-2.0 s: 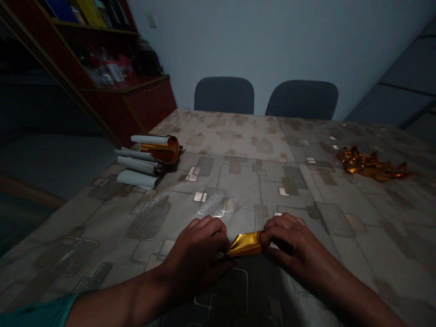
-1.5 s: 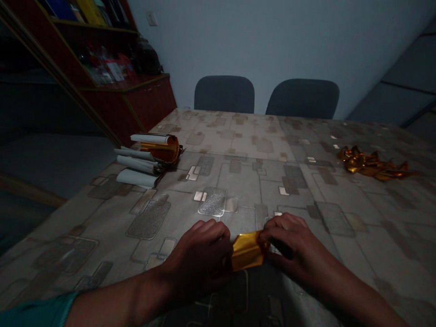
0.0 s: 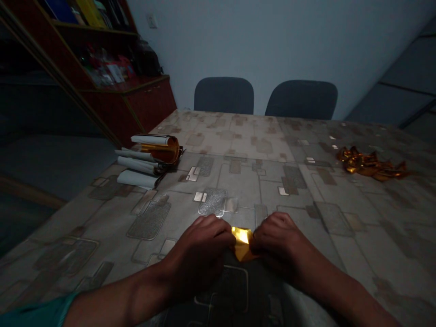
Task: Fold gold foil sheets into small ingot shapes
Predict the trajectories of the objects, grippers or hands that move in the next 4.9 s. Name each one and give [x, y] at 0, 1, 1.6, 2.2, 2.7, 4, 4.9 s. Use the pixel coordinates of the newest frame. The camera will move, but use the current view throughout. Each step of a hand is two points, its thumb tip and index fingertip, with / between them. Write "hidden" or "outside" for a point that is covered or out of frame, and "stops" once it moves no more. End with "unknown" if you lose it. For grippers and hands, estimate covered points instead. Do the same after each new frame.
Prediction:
folded gold foil sheet: [243, 243] [243, 235] [243, 236] [243, 236] [243, 236] [244, 237] [242, 231]
left hand: [223, 246]/[232, 249] [234, 235]/[229, 236] [233, 238]/[235, 240] [232, 239]/[240, 235] [232, 239]/[244, 234] [220, 247]/[238, 206] [230, 236]/[238, 232]
right hand: [256, 251]/[255, 259] [258, 234]/[251, 232] [256, 236]/[249, 234] [254, 236]/[249, 237] [253, 242]/[249, 237] [265, 252]/[263, 253] [255, 230]/[252, 230]

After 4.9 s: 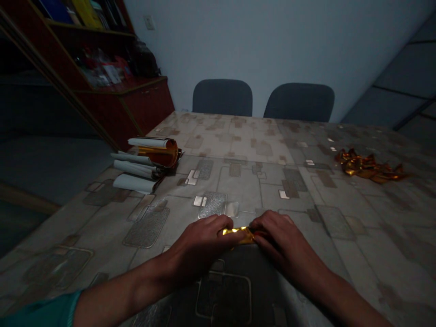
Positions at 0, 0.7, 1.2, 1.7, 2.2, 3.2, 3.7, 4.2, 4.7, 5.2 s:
folded gold foil sheet: [243, 236] [246, 236] [256, 261] [252, 252] [246, 227] [242, 232] [247, 236] [248, 227] [240, 233] [241, 231]
left hand: [231, 242]/[239, 237] [236, 242]/[243, 235] [226, 236]/[235, 222] [231, 225]/[242, 227] [249, 253]/[241, 216] [245, 227]/[243, 228] [232, 210]/[235, 215] [236, 222]/[237, 216] [246, 235]/[241, 229] [249, 239]/[243, 234]
right hand: [256, 235]/[253, 236] [261, 237]/[259, 234] [271, 243]/[271, 254] [269, 233]/[271, 242] [274, 230]/[268, 234] [251, 234]/[258, 240] [253, 233]/[261, 239] [259, 229]/[266, 234] [250, 237]/[255, 243] [249, 238]/[257, 244]

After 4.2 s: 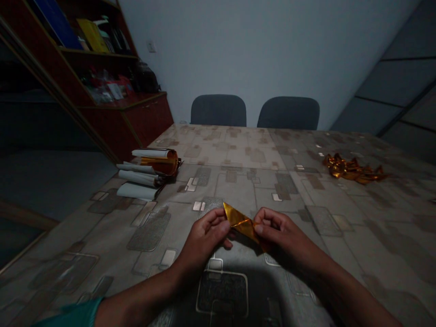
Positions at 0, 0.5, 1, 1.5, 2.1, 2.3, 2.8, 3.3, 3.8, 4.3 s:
folded gold foil sheet: [243, 226] [236, 232] [236, 230] [235, 230] [238, 232] [238, 232] [237, 234] [234, 229] [237, 230] [238, 229]
left hand: [232, 221]/[233, 217] [241, 233]/[237, 229] [244, 236]/[239, 233] [246, 238]/[234, 224] [241, 237]/[238, 225] [241, 238]/[238, 226] [244, 245]/[242, 230] [240, 234]/[234, 225] [239, 231]/[232, 228] [237, 238]/[239, 213]
right hand: [252, 227]/[259, 232] [244, 234]/[249, 240] [243, 235]/[251, 240] [240, 233]/[249, 239] [250, 238]/[240, 236] [247, 241]/[237, 244] [251, 230]/[250, 225] [243, 241]/[249, 239] [247, 240]/[252, 236] [253, 235]/[250, 235]

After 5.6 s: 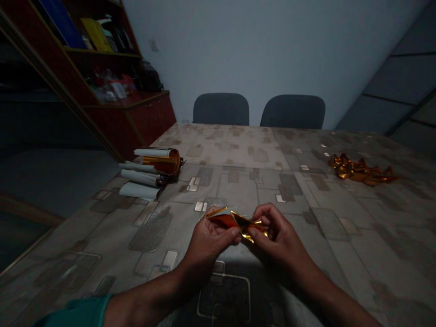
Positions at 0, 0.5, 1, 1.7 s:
right hand: [246, 230]/[252, 223] [249, 247]/[235, 242] [246, 239]/[246, 243] [245, 238]/[247, 249]

